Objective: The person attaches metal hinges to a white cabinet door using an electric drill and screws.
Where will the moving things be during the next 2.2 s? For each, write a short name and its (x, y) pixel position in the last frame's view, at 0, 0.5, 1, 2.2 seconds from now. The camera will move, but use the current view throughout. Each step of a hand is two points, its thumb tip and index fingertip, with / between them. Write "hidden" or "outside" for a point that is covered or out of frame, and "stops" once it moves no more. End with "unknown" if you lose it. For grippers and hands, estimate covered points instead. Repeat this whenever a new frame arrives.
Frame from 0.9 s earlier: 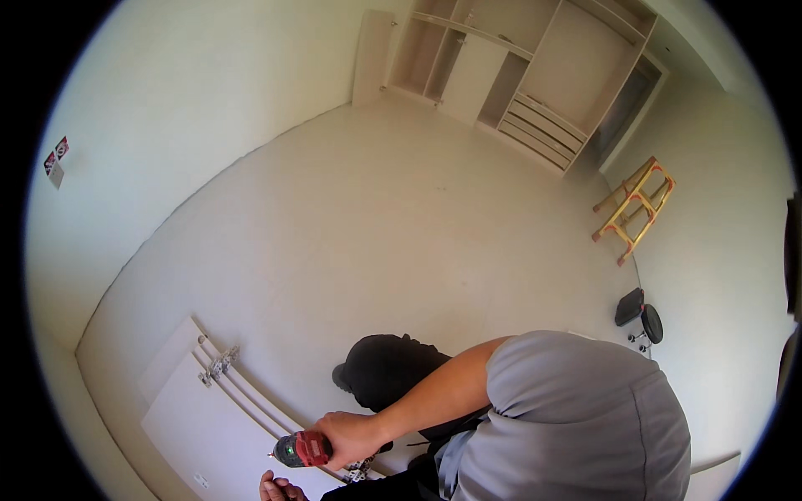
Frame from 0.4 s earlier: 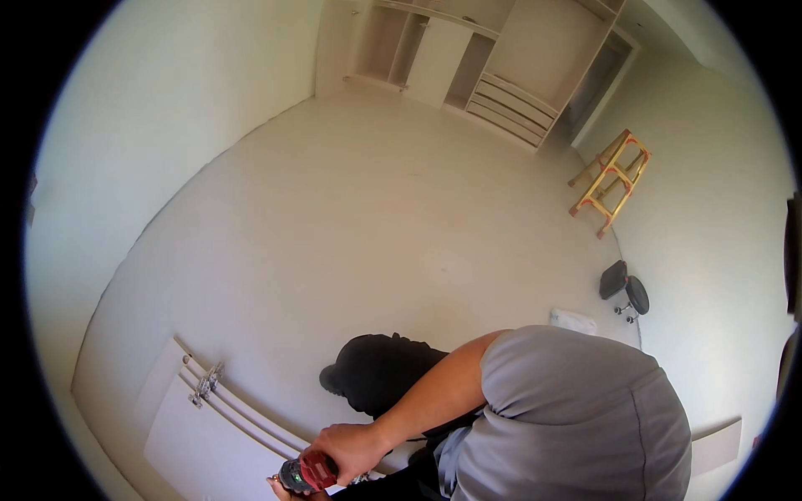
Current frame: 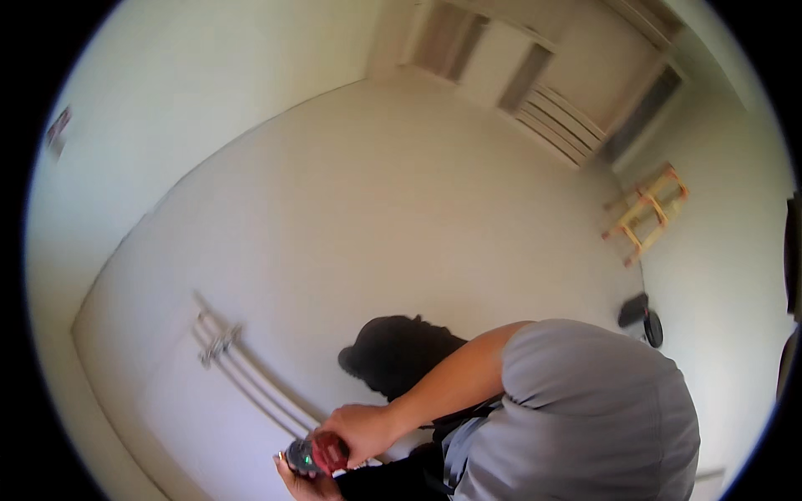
red and black cordless drill: (316, 455) (326, 451) outside outside
left hand: (280, 468)/(296, 458) outside outside (534, 500)/(526, 493)
right hand: (351, 465)/(316, 451) (358, 464)/(343, 455) outside outside

